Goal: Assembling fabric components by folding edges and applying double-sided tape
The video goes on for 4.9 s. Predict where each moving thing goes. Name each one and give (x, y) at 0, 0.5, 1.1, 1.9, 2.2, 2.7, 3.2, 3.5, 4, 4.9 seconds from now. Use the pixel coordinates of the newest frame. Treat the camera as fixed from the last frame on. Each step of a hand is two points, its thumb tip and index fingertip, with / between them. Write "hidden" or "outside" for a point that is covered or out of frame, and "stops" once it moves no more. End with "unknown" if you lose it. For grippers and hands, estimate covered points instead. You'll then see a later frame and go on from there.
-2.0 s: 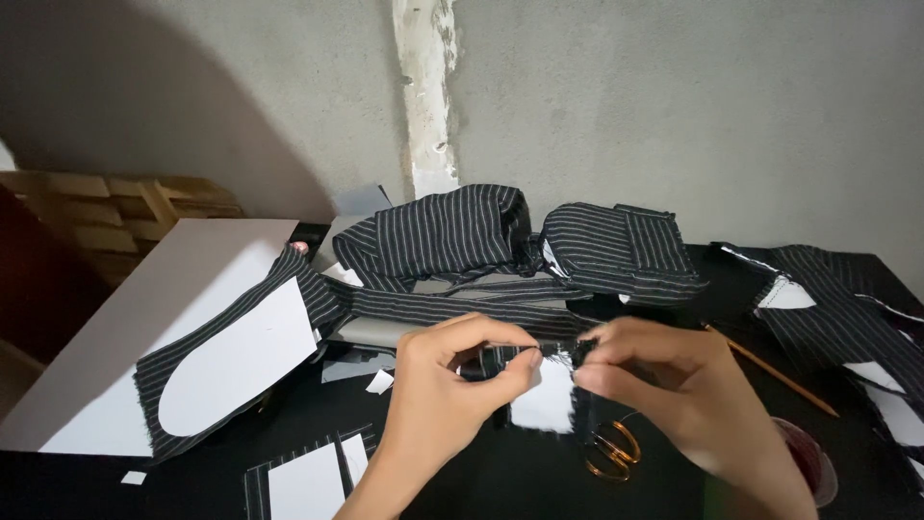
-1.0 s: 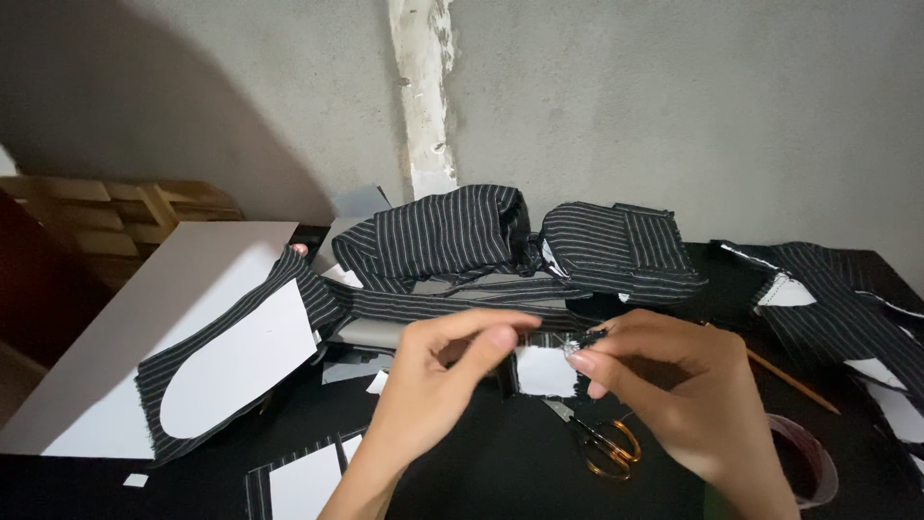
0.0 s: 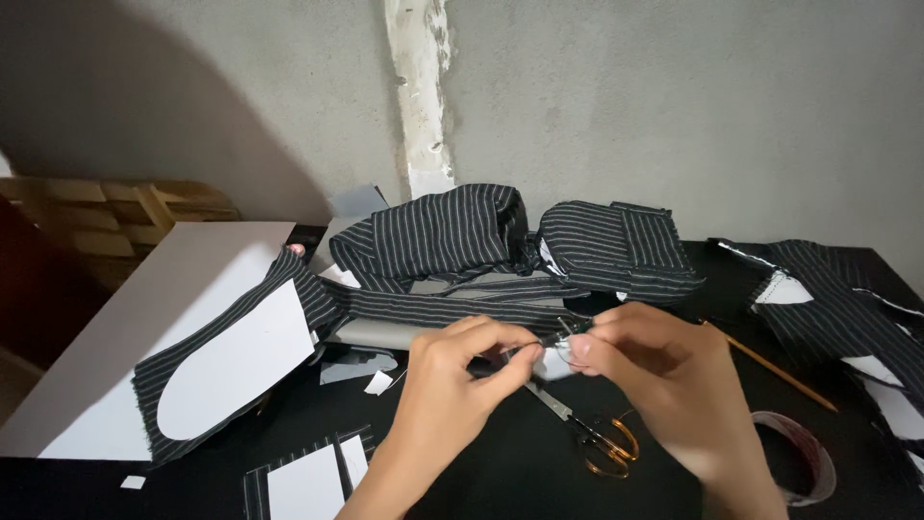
small pinstriped fabric piece with white backing: (550, 355) (543, 360) (539, 355) (543, 335) (540, 332) (554, 358) (552, 375) (555, 377) (566, 402) (560, 351)
sewing needle: (564, 326) (548, 346) (547, 342) (543, 340) (537, 336) (555, 350) (556, 341) (565, 348) hidden hidden
left hand: (537, 351)/(536, 350) (532, 349)/(535, 348) (529, 342)/(524, 339) (528, 343)/(525, 340) (522, 338)/(519, 334) (542, 367)/(544, 346) (540, 364)/(542, 363) (544, 366)/(545, 363) (564, 382)/(558, 385) (565, 361)/(557, 325)
right hand: (575, 347)/(579, 375) (560, 367)/(560, 386) (558, 352)/(557, 387) (551, 343)/(545, 355) (551, 367)/(555, 353) (609, 303)/(556, 321) (558, 343)/(569, 363) (567, 327)/(560, 340) (617, 284)/(605, 305) (624, 304)/(600, 306)

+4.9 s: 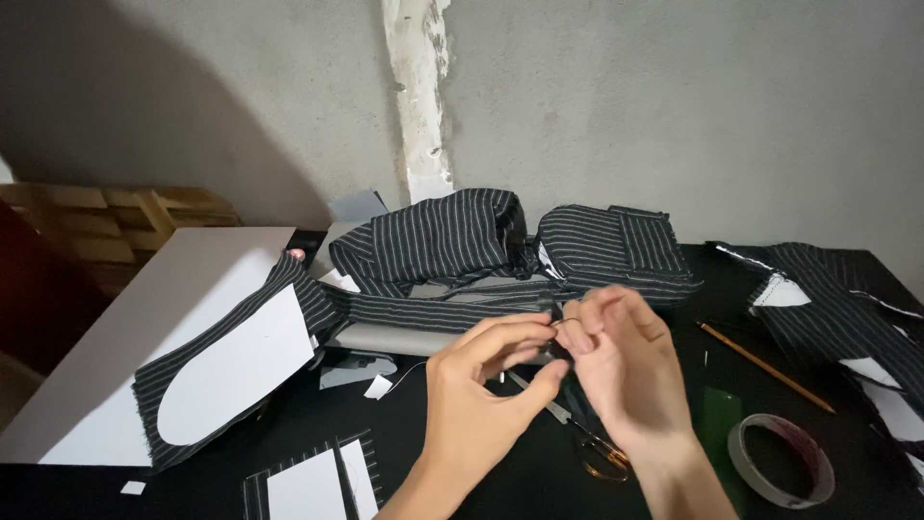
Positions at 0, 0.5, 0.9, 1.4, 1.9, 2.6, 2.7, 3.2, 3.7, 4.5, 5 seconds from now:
small pinstriped fabric piece with white backing: (557, 354) (535, 354) (533, 348) (540, 351) (542, 352) (541, 362) (541, 362) (541, 377) (539, 375) (539, 384) (542, 385)
left hand: (562, 364)/(553, 328) (499, 322)/(497, 305) (496, 322)/(491, 317) (511, 327)/(509, 314) (520, 333)/(523, 322) (522, 339)/(529, 332) (522, 340)/(529, 334) (534, 347)/(546, 332) (533, 346)/(538, 335) stops
right hand: (619, 308)/(596, 310) (566, 319)/(550, 320) (548, 332)/(545, 326) (549, 335)/(547, 336) (535, 356)/(531, 362) (539, 369)/(535, 377) (539, 369)/(536, 380) (539, 373)/(533, 384) (539, 377)/(535, 388) (543, 377)/(541, 396) (546, 376)/(546, 399)

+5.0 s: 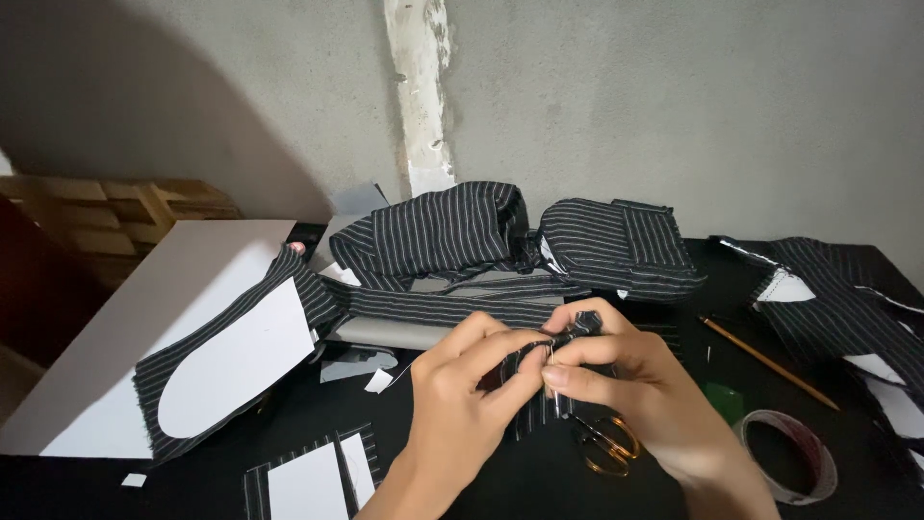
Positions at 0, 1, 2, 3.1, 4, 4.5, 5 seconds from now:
small pinstriped fabric piece with white backing: (546, 381) (552, 379) (543, 326) (543, 359) (547, 363) (560, 398) (560, 415)
sewing needle: (552, 364) (560, 371) (536, 330) (545, 336) (527, 319) (563, 362) (540, 368)
left hand: (541, 347)/(543, 337) (542, 353)/(547, 344) (520, 330)/(524, 323) (535, 343)/(536, 332) (531, 341)/(537, 328) (556, 369)/(558, 360) (554, 365)/(559, 359)
right hand: (550, 373)/(550, 396) (555, 357)/(561, 387) (541, 345)/(527, 358) (559, 346)/(545, 353) (554, 345)/(555, 363) (563, 353)/(559, 363) (606, 283)/(591, 307)

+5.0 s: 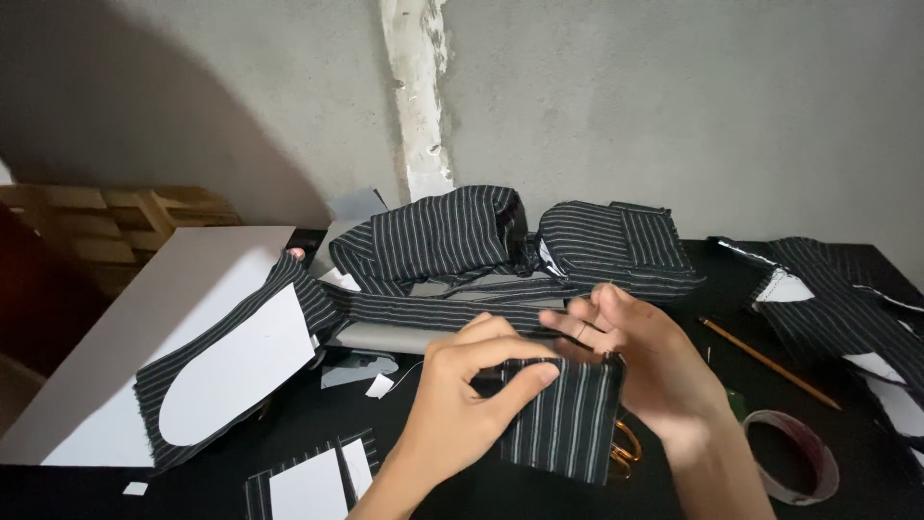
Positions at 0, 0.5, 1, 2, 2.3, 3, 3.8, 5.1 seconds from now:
small pinstriped fabric piece with white backing: (560, 416) (547, 349) (502, 424) outside outside stops
sewing needle: (540, 370) (520, 375) (503, 380) hidden hidden hidden hidden hidden
scissors with amber handles: (622, 451) (622, 451) (622, 451) (622, 451) (577, 426) (620, 498) outside (634, 496)
left hand: (554, 367)/(558, 361) (532, 339)/(533, 297) (499, 416)/(496, 382) outside outside outside outside/(507, 501) outside
right hand: (604, 285)/(590, 309) (564, 314)/(568, 328) (506, 361)/(497, 365) outside/(490, 519) (604, 461)/(611, 424) outside/(661, 499) outside outside/(656, 492)

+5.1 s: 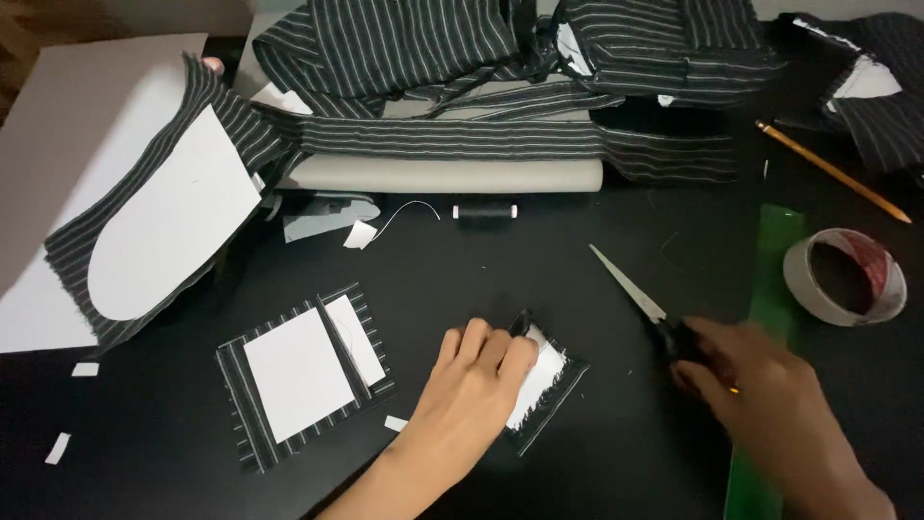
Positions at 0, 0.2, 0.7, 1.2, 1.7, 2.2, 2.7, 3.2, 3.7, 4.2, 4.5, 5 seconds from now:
scissors with amber handles: (666, 326) (654, 311) stops
roll of double-sided tape: (845, 276) (845, 276) (845, 276) (845, 276) (845, 276) (845, 276) (845, 276) (845, 276) (839, 272) (797, 219) (702, 251) (698, 264)
left hand: (457, 380)/(517, 365) (479, 385)/(515, 382) (516, 378)/(514, 384) (503, 380)/(507, 385) (524, 382)/(518, 395) (517, 378)/(510, 385) (553, 382)/(573, 412) (579, 387)/(590, 388) (555, 369)/(561, 384) (529, 381)/(523, 382) (535, 399)/(525, 402) (555, 457)/(539, 429)
right hand: (689, 378)/(687, 320) (666, 347)/(673, 305) (549, 390)/(539, 372) (567, 377)/(558, 376) (551, 382)/(544, 380) (560, 373)/(581, 385) (541, 397)/(543, 414) (570, 390)/(546, 370) (804, 298)/(796, 286) (755, 271)/(742, 279) (671, 306)/(672, 304) (668, 313)/(664, 317)

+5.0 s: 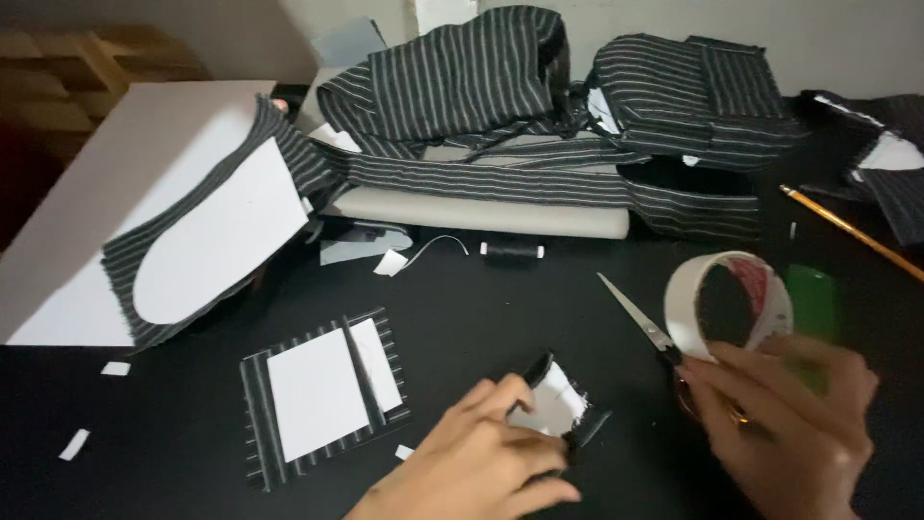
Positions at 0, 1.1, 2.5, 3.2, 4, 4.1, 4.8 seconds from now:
small pinstriped fabric piece with white backing: (553, 409) (477, 318) stops
roll of double-sided tape: (728, 308) (598, 385) (586, 391) stops
spool of black thread: (511, 250) (511, 250) (520, 249) (581, 322) (576, 358) (572, 365) (538, 289)
left hand: (574, 503)/(557, 472) (549, 424)/(577, 411) (536, 403)/(552, 387) (558, 338)/(566, 345) (569, 379)/(576, 325) (568, 378)/(576, 338) (535, 297)/(541, 267)
right hand: (697, 360)/(693, 364) (602, 432)/(596, 420) (534, 269)/(545, 244) (612, 343)/(591, 324) (590, 384)/(585, 342) (582, 389)/(580, 346) (655, 320)/(647, 316)

